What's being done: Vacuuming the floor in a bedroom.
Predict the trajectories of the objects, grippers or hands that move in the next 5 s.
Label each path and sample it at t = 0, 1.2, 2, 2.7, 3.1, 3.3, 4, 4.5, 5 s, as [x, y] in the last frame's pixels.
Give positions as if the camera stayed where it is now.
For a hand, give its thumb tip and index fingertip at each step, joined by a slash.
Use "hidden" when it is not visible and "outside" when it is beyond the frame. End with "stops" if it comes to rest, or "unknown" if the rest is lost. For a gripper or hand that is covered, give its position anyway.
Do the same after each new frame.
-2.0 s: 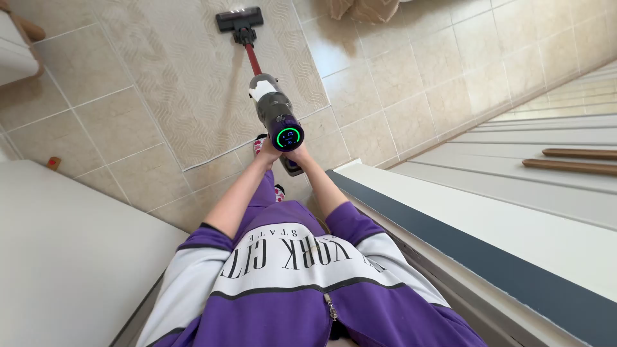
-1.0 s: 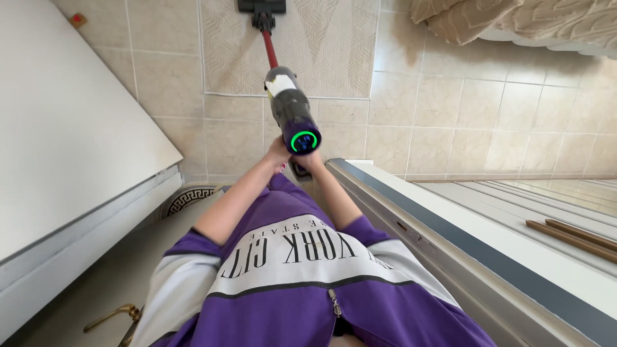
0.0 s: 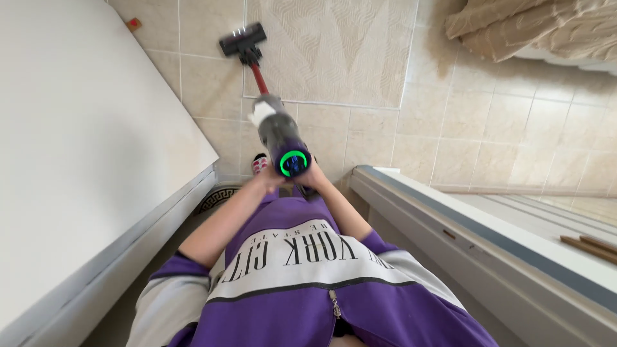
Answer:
cordless stick vacuum with red tube: [274, 123] [302, 135] [320, 8] [327, 51] [328, 37] [312, 26] [321, 48] [325, 30] [333, 35]
left hand: [298, 169]/[300, 156] [329, 181]/[328, 161] [332, 54]/[330, 52] [356, 93]/[356, 88] [352, 90]/[352, 78] [324, 71]/[325, 61] [345, 103]/[341, 99] [340, 85]/[339, 73] [344, 97]/[353, 90]
right hand: [284, 178]/[286, 150] [310, 183]/[314, 160] [315, 70]/[318, 58] [334, 107]/[337, 91] [333, 108]/[337, 89] [311, 91]/[314, 78] [328, 107]/[327, 92] [330, 92]/[331, 80] [337, 91]/[344, 71]

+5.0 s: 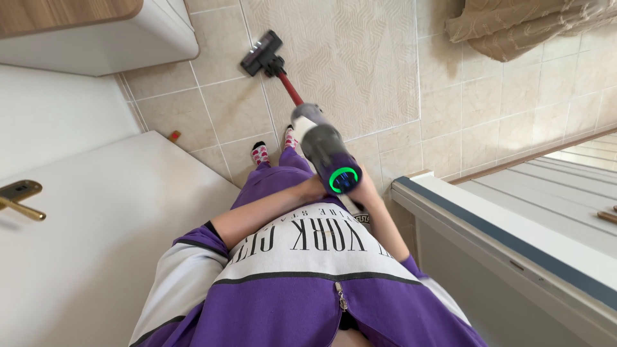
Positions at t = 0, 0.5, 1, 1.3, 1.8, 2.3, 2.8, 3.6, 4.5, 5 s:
cordless stick vacuum with red tube: [317, 136] [309, 86] [277, 8] outside outside outside outside outside outside outside
left hand: [342, 186]/[348, 175] [326, 131]/[326, 124] [295, 56]/[298, 54] [282, 15]/[283, 11] outside outside outside outside outside outside
right hand: [334, 184]/[335, 166] [316, 139]/[317, 122] [286, 66]/[287, 53] [274, 33]/[274, 23] outside outside outside outside outside outside

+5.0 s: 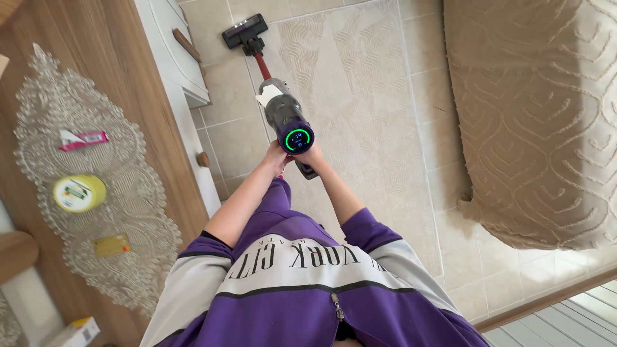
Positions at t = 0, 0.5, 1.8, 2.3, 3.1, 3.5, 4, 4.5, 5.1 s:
cordless stick vacuum with red tube: [279, 104] [279, 124] [281, 129] [309, 184] [283, 94] [263, 80] [279, 68] [334, 113] [339, 118]
left hand: [297, 141]/[298, 136] [296, 166]/[298, 160] [293, 170]/[293, 163] [324, 234]/[329, 217] [298, 134]/[299, 129] [277, 121]/[279, 116] [314, 102]/[312, 93] [358, 161]/[356, 144] [347, 165]/[354, 153]
right hand: [285, 150]/[290, 132] [289, 176]/[294, 155] [284, 176]/[287, 163] [317, 234]/[321, 219] [286, 146]/[294, 121] [270, 132]/[274, 111] [301, 111]/[301, 93] [344, 160]/[346, 151] [337, 165]/[338, 155]

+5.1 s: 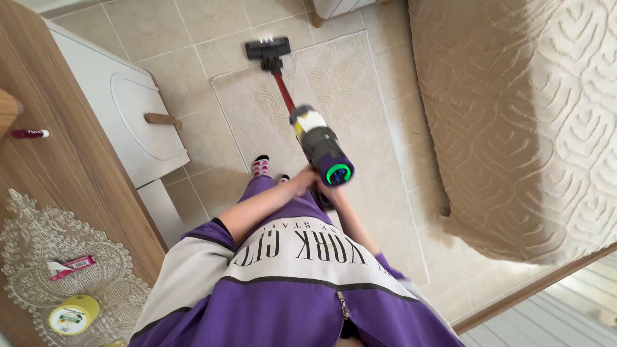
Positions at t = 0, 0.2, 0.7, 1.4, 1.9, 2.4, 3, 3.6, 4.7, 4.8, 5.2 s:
cordless stick vacuum with red tube: [314, 133] [299, 116] [310, 196] [311, 144] [298, 105] [270, 113] [230, 224] [243, 250] [247, 236] [239, 241] [242, 209]
left hand: [323, 179]/[330, 166] [309, 160]/[314, 153] [330, 248]/[332, 229] [325, 187]/[325, 178] [301, 149]/[305, 144] [265, 158]/[269, 154] [222, 272]/[220, 256] [248, 282]/[245, 269] [237, 277]/[233, 257] [235, 287]/[233, 260] [241, 246]/[245, 227]
right hand: [315, 178]/[316, 168] [299, 158]/[301, 149] [317, 241]/[318, 228] [313, 184]/[316, 173] [292, 149]/[293, 139] [257, 163]/[257, 154] [206, 268]/[206, 261] [234, 276]/[233, 272] [220, 278]/[222, 264] [219, 282]/[222, 268] [237, 262]/[238, 251]

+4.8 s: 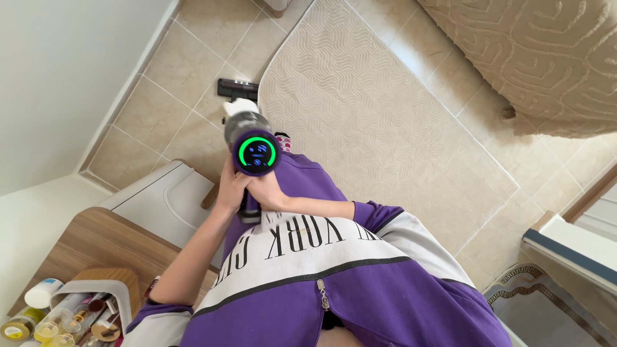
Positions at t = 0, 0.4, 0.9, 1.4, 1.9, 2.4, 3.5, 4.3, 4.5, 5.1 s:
cordless stick vacuum with red tube: [247, 125] [244, 103] [254, 76] [270, 64] [278, 52] outside [239, 41] [271, 91] [282, 103] [317, 124]
left hand: [254, 169]/[247, 149] [257, 148]/[258, 134] [271, 110]/[281, 100] [301, 103]/[303, 87] [303, 87]/[309, 85] [288, 23]/[296, 18] [275, 67]/[273, 65] [296, 122]/[297, 118] [310, 135]/[307, 130] [352, 161]/[350, 151]
right hand: [241, 175]/[240, 162] [253, 153]/[250, 141] [274, 118]/[275, 100] [294, 107]/[295, 95] [291, 97]/[296, 68] [281, 26]/[281, 15] [269, 84]/[260, 63] [293, 139]/[290, 133] [306, 155]/[302, 143] [341, 171]/[337, 155]

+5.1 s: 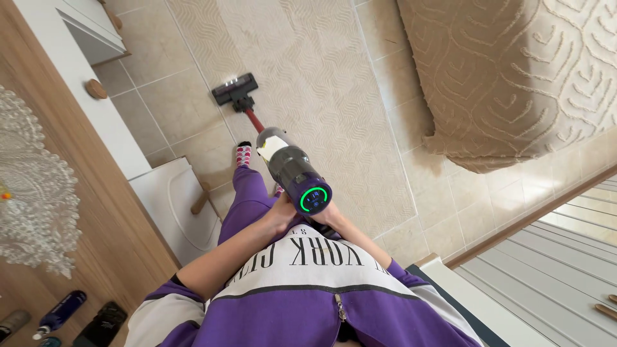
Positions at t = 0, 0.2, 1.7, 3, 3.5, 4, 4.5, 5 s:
cordless stick vacuum with red tube: [281, 155] [269, 133] [290, 168] [257, 113] [290, 154] [262, 121] [216, 53] [242, 106]
left hand: [308, 199]/[309, 186] [293, 173]/[294, 166] [309, 212]/[309, 199] [271, 152]/[274, 147] [310, 192]/[311, 184] [287, 156]/[285, 150] [231, 92]/[234, 92] [257, 141]/[259, 140]
right hand: [297, 204]/[296, 187] [282, 186]/[283, 164] [297, 216]/[299, 200] [262, 158]/[268, 138] [297, 196]/[297, 182] [280, 165]/[278, 150] [221, 94]/[225, 77] [247, 147]/[249, 133]

